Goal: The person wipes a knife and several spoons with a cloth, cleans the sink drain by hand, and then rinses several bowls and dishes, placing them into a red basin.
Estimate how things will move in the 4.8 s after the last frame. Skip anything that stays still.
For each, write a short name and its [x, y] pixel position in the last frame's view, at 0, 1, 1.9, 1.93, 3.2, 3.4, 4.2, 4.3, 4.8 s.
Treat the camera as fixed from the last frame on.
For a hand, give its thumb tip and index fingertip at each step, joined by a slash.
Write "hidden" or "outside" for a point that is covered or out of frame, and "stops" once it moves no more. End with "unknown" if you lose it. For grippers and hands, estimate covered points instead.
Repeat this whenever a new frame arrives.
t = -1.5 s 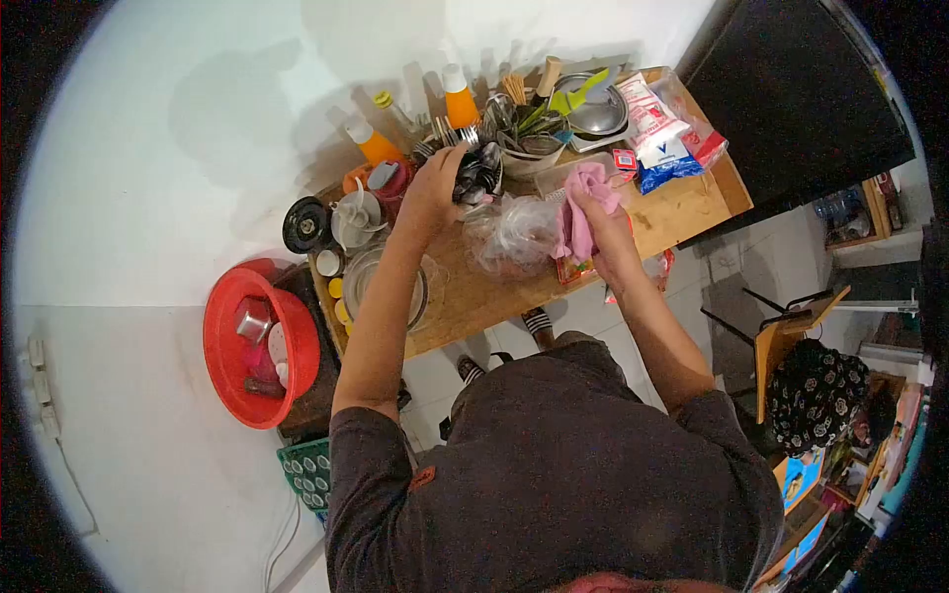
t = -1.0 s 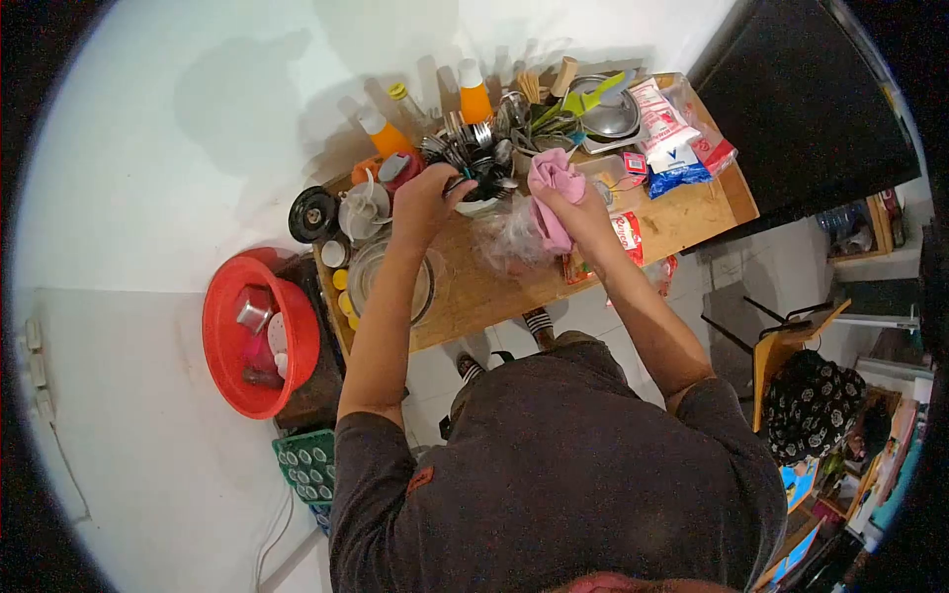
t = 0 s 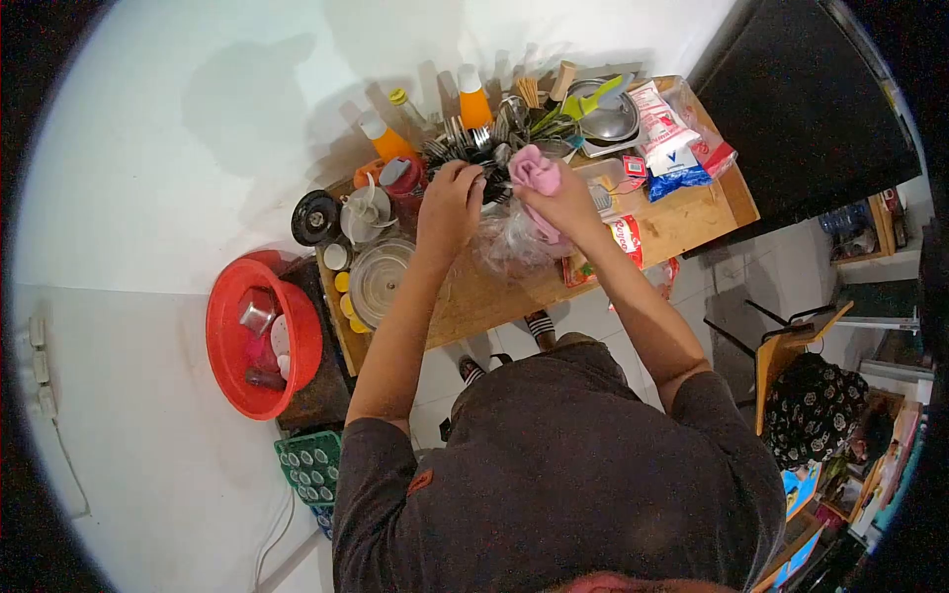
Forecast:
pink cloth: [535, 181] [523, 147] [406, 481] [406, 494] [375, 568] [365, 573] outside outside outside
bunch of metal spoons: [494, 176] [475, 183] stops
left hand: [480, 181]/[479, 165] [478, 191]/[458, 165] [402, 488]/[405, 471] [406, 502]/[406, 488] outside outside outside outside outside
right hand: [518, 189]/[538, 169] [508, 144]/[526, 132] [403, 500]/[394, 488] [403, 508]/[395, 495] [360, 567]/[370, 570] [349, 575]/[358, 573] outside outside outside

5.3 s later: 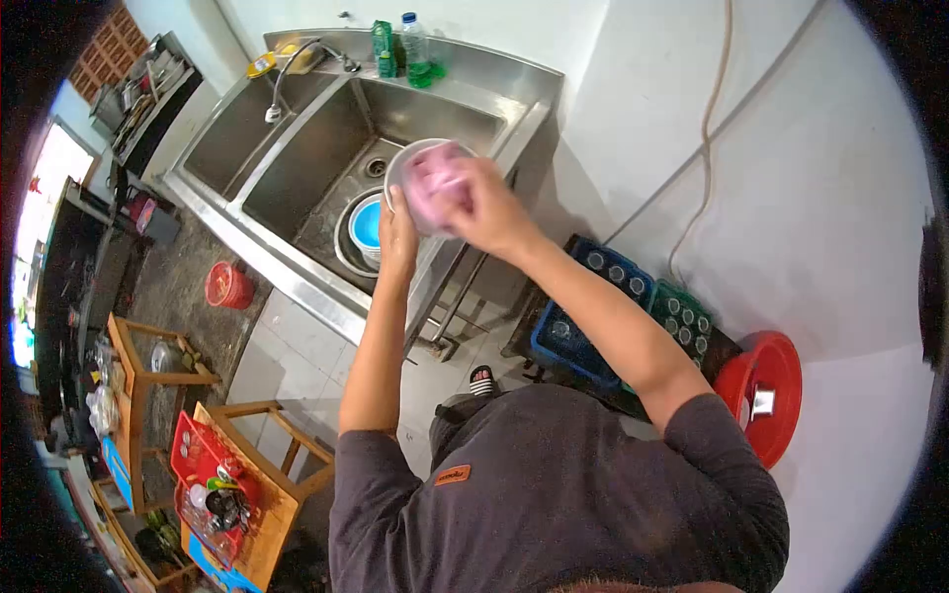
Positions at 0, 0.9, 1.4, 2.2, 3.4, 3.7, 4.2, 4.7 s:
pink cloth: [434, 184] [601, 267] [632, 366] [757, 456] [719, 488] [727, 474] [727, 417] [667, 378]
white bowl with floral print: [427, 185] [594, 266] [648, 344] [773, 426] [738, 425] [745, 424] [776, 419] hidden
left hand: [401, 184]/[402, 175] [565, 231]/[569, 235] [643, 307]/[636, 319] [772, 395]/[767, 403] [737, 412]/[732, 401] [742, 416]/[734, 410] [724, 332]/[719, 337] [346, 209]/[337, 216]
right hand: [445, 199]/[453, 166] [588, 266]/[590, 256] [623, 370]/[633, 354] [766, 457]/[761, 453] [726, 495]/[719, 491] [735, 482]/[728, 478] [743, 411]/[734, 408] [689, 359]/[675, 354]

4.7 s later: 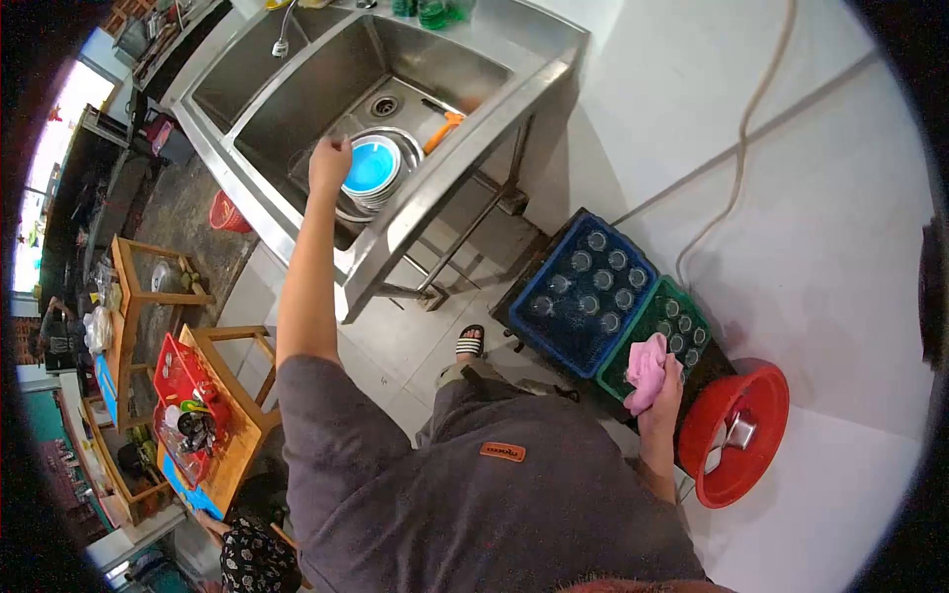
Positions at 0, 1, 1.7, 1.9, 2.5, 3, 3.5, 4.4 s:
pink cloth: [645, 372] [630, 387] [620, 375] [616, 376] [614, 371] [593, 351] [617, 323] [626, 337]
blue bowl nested in a white floral bowl: [368, 165] [378, 171] [366, 172] [370, 174] [372, 170] [364, 161] [368, 157] [615, 265]
left hand: [349, 138]/[340, 143] [356, 182]/[356, 184] [352, 164]/[337, 157] [346, 165]/[335, 159] [348, 166]/[344, 159] [344, 161]/[345, 156] [344, 157]/[344, 151] [594, 237]/[589, 219]
right hand: [672, 358]/[659, 349] [652, 367]/[639, 363] [638, 356]/[626, 347] [635, 358]/[624, 349] [633, 352]/[623, 344] [617, 327]/[602, 326] [616, 301]/[645, 298] [648, 270]/[635, 258]

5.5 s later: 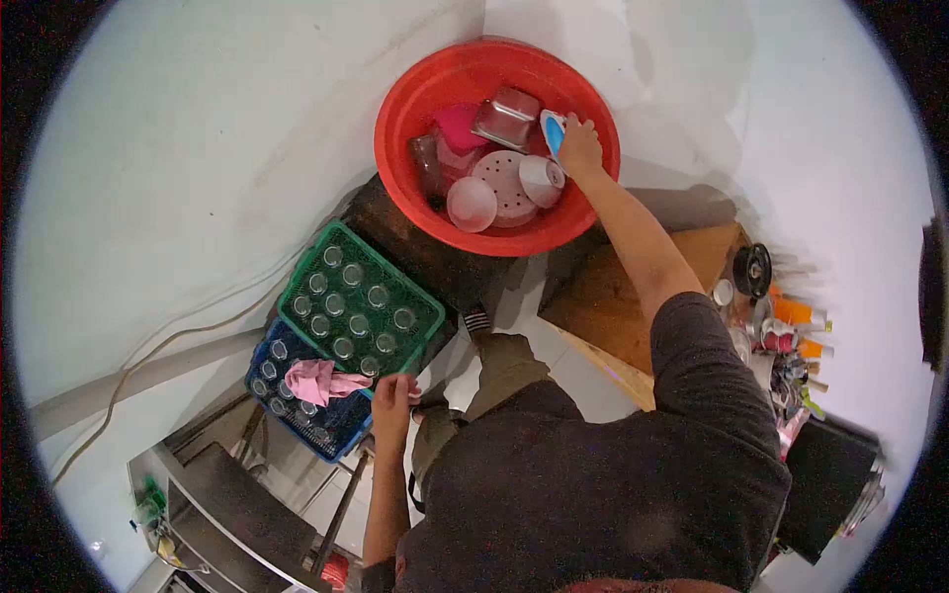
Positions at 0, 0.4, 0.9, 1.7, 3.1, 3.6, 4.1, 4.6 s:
blue bowl nested in a white floral bowl: [555, 133] [548, 136] [539, 140] [538, 149] hidden hidden hidden hidden
stack of three white floral bowls: [252, 552] [252, 552] [252, 552] [252, 552] [252, 552] [255, 533] [259, 527] [255, 537]
left hand: [403, 376]/[408, 378] [401, 385]/[406, 388] [405, 367]/[410, 374] [396, 365]/[404, 370] [242, 577]/[248, 575] [264, 540]/[270, 544] [266, 540]/[267, 540] [259, 549]/[259, 550]
right hand: [566, 139]/[573, 115] [557, 138]/[562, 124] [544, 141]/[552, 135] [534, 163]/[546, 139] [329, 426]/[318, 412] [343, 439]/[338, 427] [347, 431]/[347, 422] [347, 438]/[349, 431]

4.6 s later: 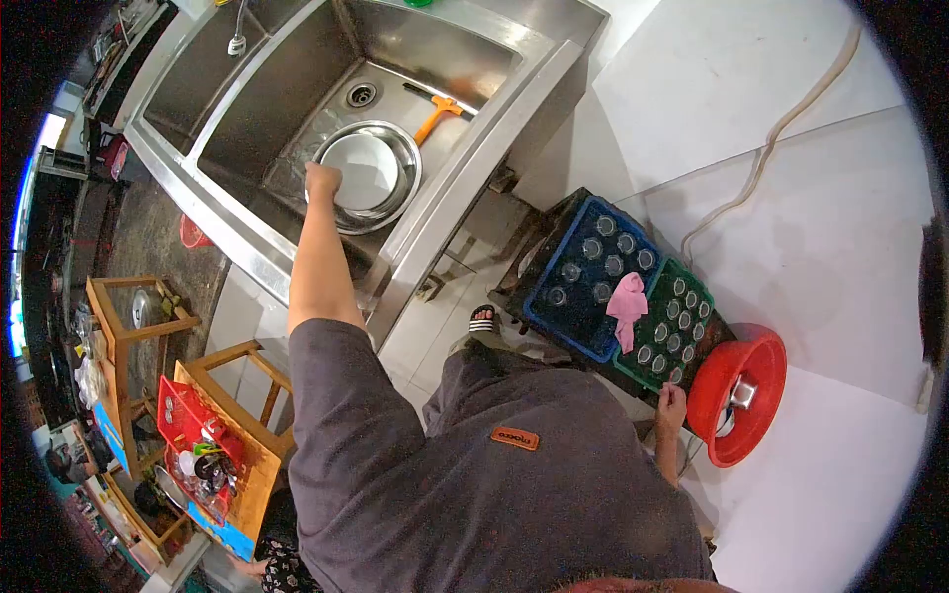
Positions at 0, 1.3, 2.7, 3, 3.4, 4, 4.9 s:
stack of three white floral bowls: [359, 170] [370, 140] [761, 402] [746, 420] [731, 415] [724, 412] [709, 392]
left hand: [328, 172]/[318, 168] [330, 160]/[337, 147] [777, 394]/[778, 387] [766, 414]/[774, 415] [748, 408]/[762, 412] [737, 403]/[750, 397] [737, 383]/[717, 367]
right hand: [667, 388]/[667, 386] [666, 349]/[662, 348] [776, 433]/[777, 418] [756, 434]/[757, 424] [743, 422]/[738, 413] [742, 422]/[733, 413] [721, 403]/[725, 398]

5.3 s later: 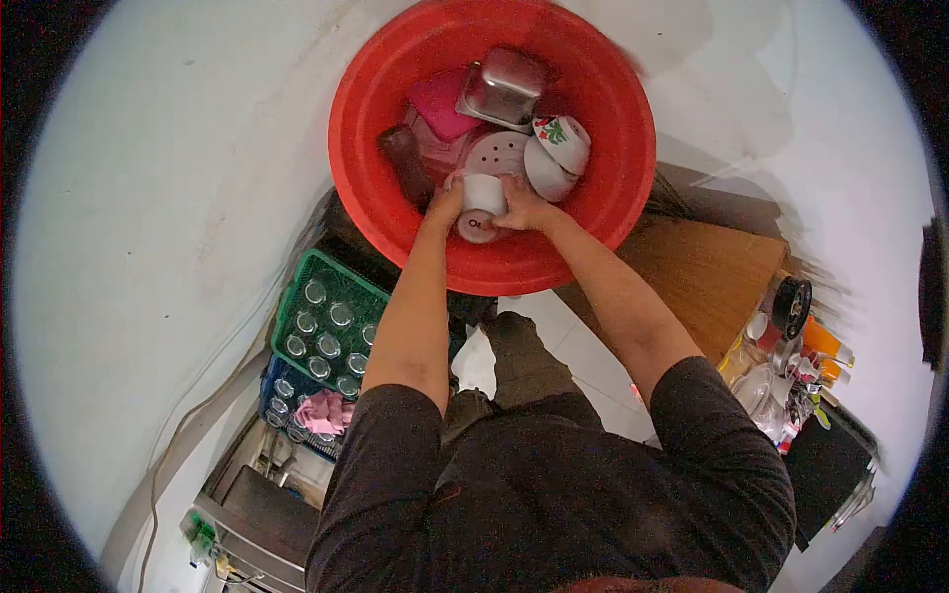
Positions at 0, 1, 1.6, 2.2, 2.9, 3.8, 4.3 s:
stack of three white floral bowls: [480, 208] [452, 260] hidden hidden hidden hidden hidden
stack of white bowls: hidden hidden [302, 561] [305, 517] stops
left hand: [459, 173]/[445, 184] [338, 440]/[341, 422] [288, 574]/[295, 571] [315, 530]/[318, 529] stops
right hand: [489, 227]/[498, 176] [480, 190]/[485, 161] [348, 438]/[341, 421] [370, 465]/[365, 451] [370, 455]/[368, 445] [381, 446]/[382, 437] [372, 456]/[372, 447]

